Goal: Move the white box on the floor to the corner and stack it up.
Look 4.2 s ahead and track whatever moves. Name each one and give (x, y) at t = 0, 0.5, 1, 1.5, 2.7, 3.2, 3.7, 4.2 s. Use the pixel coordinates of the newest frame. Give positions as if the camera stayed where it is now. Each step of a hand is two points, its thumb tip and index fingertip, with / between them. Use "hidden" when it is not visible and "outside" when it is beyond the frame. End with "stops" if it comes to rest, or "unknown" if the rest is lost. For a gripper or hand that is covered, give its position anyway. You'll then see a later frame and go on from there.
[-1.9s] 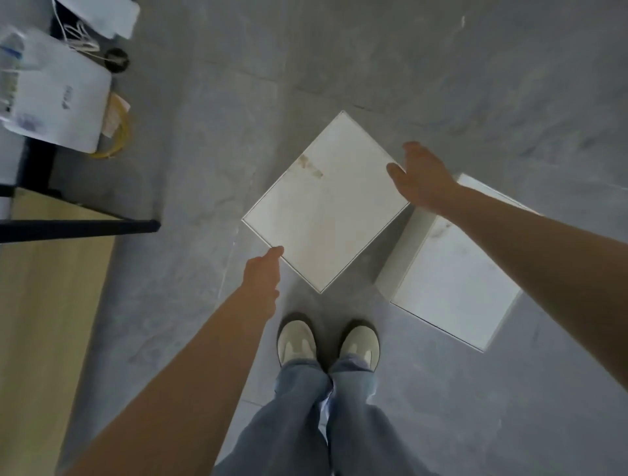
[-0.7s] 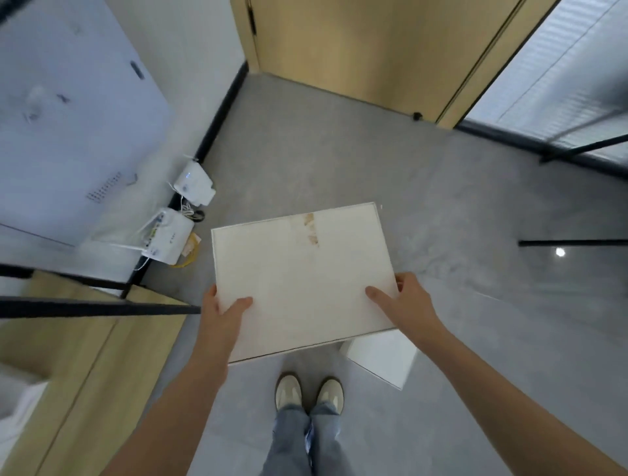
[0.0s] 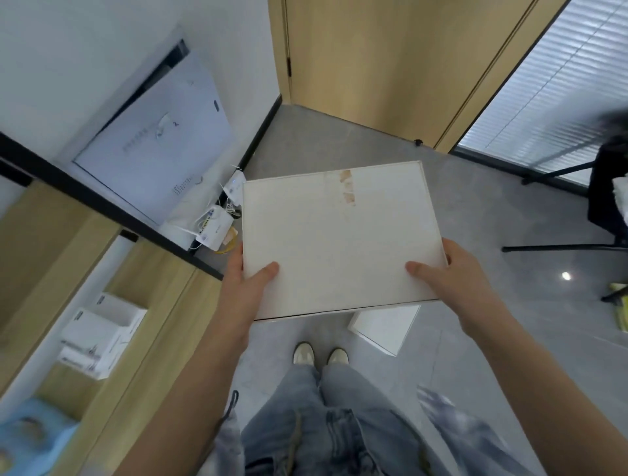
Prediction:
white box with tape mark: (341, 240) (290, 271) outside outside hidden hidden hidden hidden
left hand: (274, 264)/(252, 233) (233, 340)/(195, 321) outside outside unknown
right hand: (409, 262)/(419, 242) (366, 269)/(366, 249) (252, 438)/(235, 428) outside unknown

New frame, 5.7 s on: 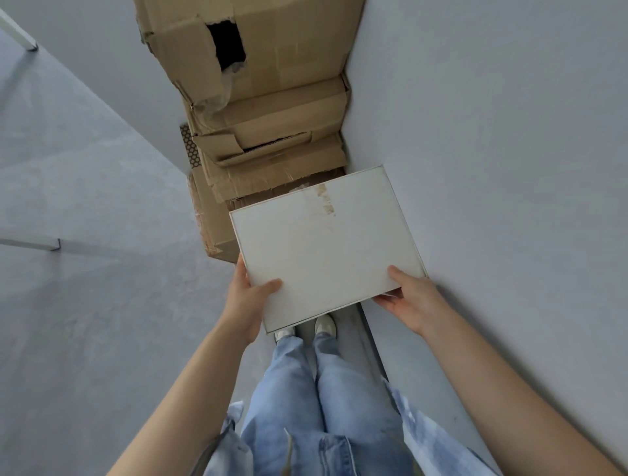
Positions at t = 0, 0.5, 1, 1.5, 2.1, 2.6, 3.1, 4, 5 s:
left hand: (280, 287)/(263, 253) (273, 274)/(261, 247) (247, 294)/(250, 251) outside outside outside unknown
right hand: (385, 272)/(382, 267) (381, 270)/(382, 270) (374, 400)/(373, 389) outside outside outside unknown

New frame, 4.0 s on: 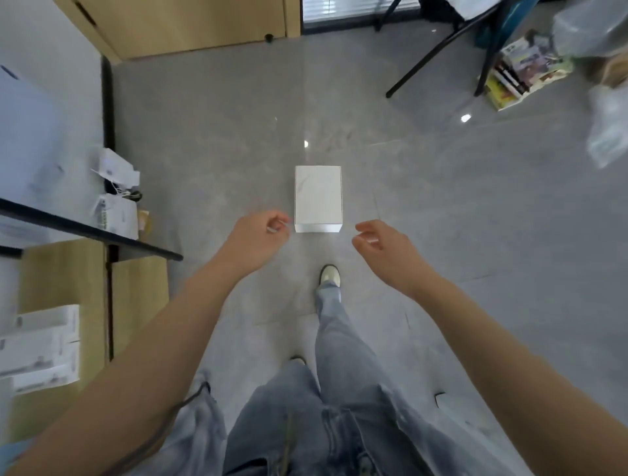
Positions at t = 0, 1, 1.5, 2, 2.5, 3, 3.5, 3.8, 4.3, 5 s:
white box with brown smudges: (318, 197) (318, 197) (320, 201) (321, 180) (310, 82) (272, 63) (227, 203) (225, 386) outside outside
left hand: (287, 228)/(291, 221) (312, 167)/(306, 158) (313, 178)/(303, 171) (296, 160)/(287, 156) (257, 70)/(246, 55) (202, 71)/(179, 69) (182, 278)/(174, 307) outside outside outside
right hand: (356, 237)/(355, 226) (330, 208)/(331, 221) (333, 210)/(330, 220) (340, 186)/(350, 195) (345, 63)/(369, 69) (313, 20)/(333, 4) (237, 128)/(215, 112) (198, 322)/(162, 308) outside outside

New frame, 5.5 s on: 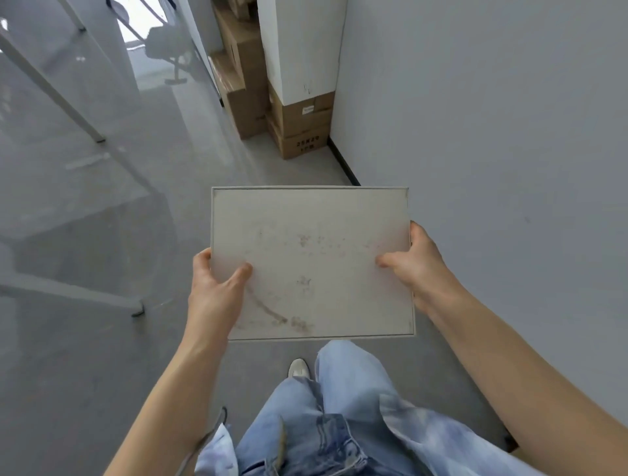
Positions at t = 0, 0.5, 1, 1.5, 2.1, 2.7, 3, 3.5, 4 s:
white box with brown smudges: (312, 262) (316, 83) outside outside outside outside outside outside outside
left hand: (246, 263)/(219, 247) (266, 86)/(246, 76) outside outside outside outside outside outside outside
right hand: (376, 258)/(388, 225) (360, 69)/(367, 56) outside outside outside outside outside outside outside

